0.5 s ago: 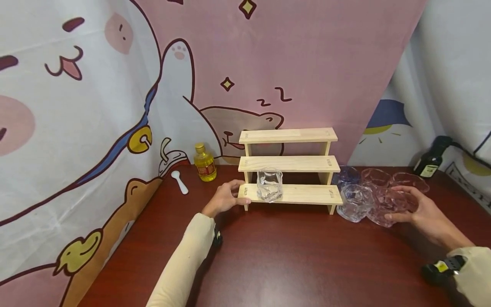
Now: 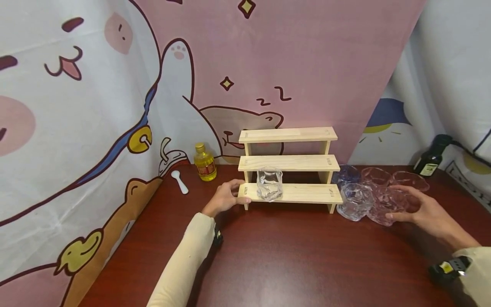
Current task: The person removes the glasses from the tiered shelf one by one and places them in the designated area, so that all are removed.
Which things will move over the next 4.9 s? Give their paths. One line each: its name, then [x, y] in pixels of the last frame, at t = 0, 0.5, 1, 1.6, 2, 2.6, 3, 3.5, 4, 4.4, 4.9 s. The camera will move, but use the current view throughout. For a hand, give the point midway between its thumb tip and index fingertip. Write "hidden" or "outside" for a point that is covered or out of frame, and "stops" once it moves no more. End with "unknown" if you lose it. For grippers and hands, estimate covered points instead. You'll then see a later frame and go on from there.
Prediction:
clear faceted glass: [269, 185] [269, 185] [269, 185] [269, 185] [269, 185] [269, 185] [269, 184] [269, 183] [270, 184] [274, 184] [290, 187]
right hand: [394, 200] [395, 200] [403, 200] [362, 190] [316, 187] [287, 180] [277, 180] [273, 178] [273, 178] [278, 179] [293, 180]

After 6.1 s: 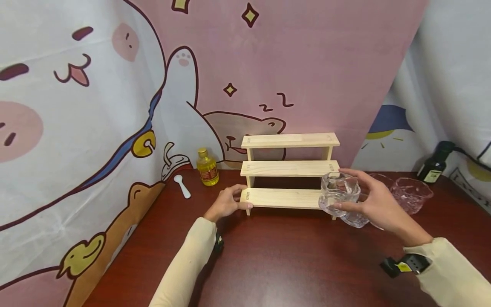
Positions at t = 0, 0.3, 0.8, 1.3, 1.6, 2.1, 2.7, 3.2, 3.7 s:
clear faceted glass: [339, 194] [357, 195] [384, 195] [411, 197] [429, 200] [445, 205] [446, 212] [436, 216] [431, 220]
right hand: [342, 186] [360, 187] [387, 186] [419, 187] [435, 188] [451, 192] [454, 198] [442, 207] [446, 214]

